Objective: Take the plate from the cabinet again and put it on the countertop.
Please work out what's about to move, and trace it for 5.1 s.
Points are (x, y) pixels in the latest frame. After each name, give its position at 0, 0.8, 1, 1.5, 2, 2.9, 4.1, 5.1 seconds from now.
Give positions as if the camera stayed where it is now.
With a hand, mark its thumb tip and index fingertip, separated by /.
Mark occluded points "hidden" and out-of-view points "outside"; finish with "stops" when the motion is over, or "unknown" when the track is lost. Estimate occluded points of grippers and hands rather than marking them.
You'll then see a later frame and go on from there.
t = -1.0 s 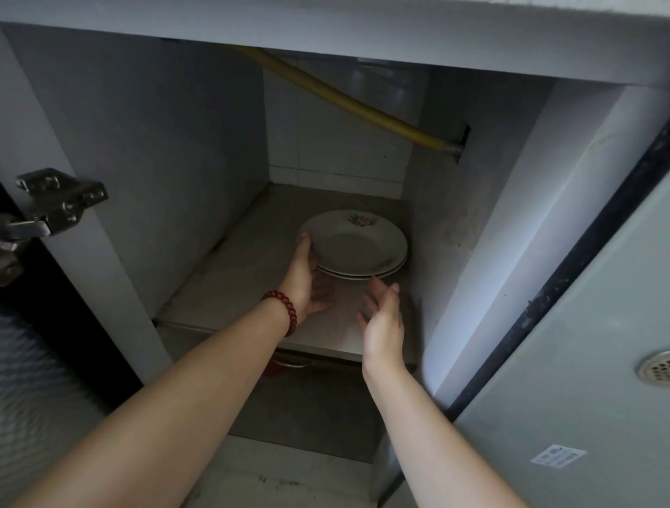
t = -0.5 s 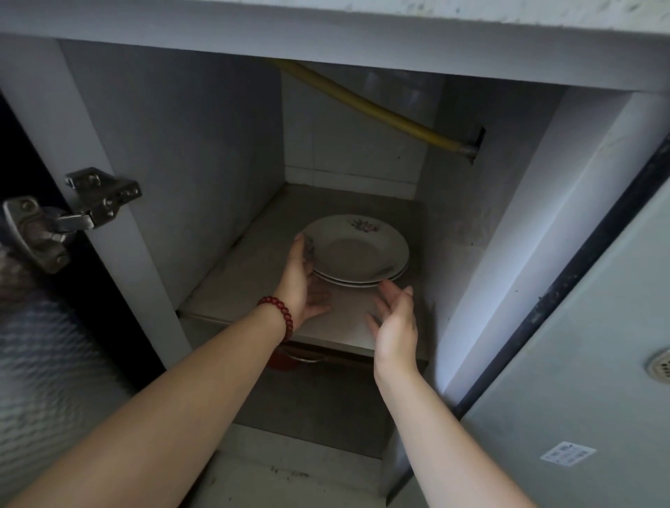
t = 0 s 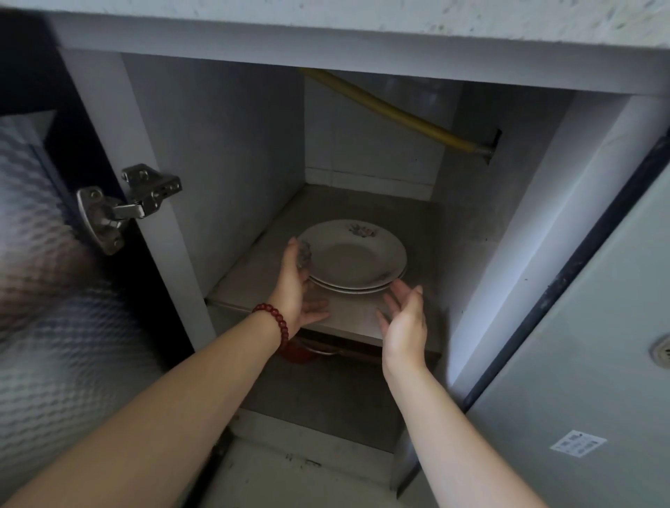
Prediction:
stack of two white floral plates: (351, 256) (339, 263) (339, 263) (337, 274) (337, 278) (336, 285) (107, 228) hidden
left hand: (296, 238)/(320, 264) (255, 226)/(273, 243) (253, 224)/(283, 242) (254, 241)/(279, 256) (255, 240)/(284, 256) (262, 236)/(291, 258) unknown
right hand: (414, 287)/(392, 275) (405, 278)/(395, 272) (402, 268)/(395, 268) (411, 276)/(400, 274) (426, 279)/(408, 276) (418, 272)/(400, 275) (581, 153)/(460, 213) unknown

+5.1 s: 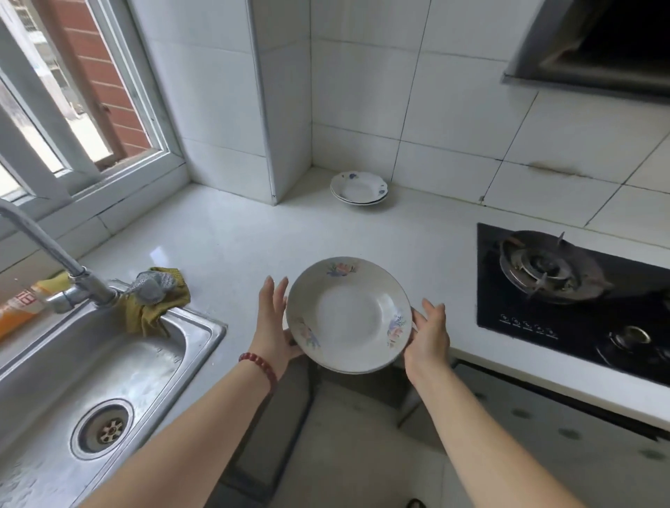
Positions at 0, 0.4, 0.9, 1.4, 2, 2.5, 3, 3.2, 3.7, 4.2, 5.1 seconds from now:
stack of two white floral plates: (349, 314) (362, 282) (368, 227) (387, 173) (380, 158) (378, 159) (373, 169) (370, 171) (362, 177) stops
left hand: (271, 277)/(290, 274) (277, 239)/(297, 245) (298, 188)/(314, 199) (332, 140)/(343, 151) (336, 124)/(342, 137) (341, 136)/(345, 147) (339, 144)/(342, 156) (338, 146)/(339, 158) (333, 150)/(334, 162) (332, 155)/(335, 169) (336, 162)/(334, 174)
right hand: (437, 304)/(421, 298) (454, 270)/(438, 266) (444, 215)/(430, 217) (448, 161)/(437, 167) (428, 151)/(412, 158) (419, 151)/(408, 154) (409, 157)/(402, 167) (405, 160)/(396, 172) (397, 166)/(392, 174) (392, 167)/(390, 175) (391, 172)/(392, 178)

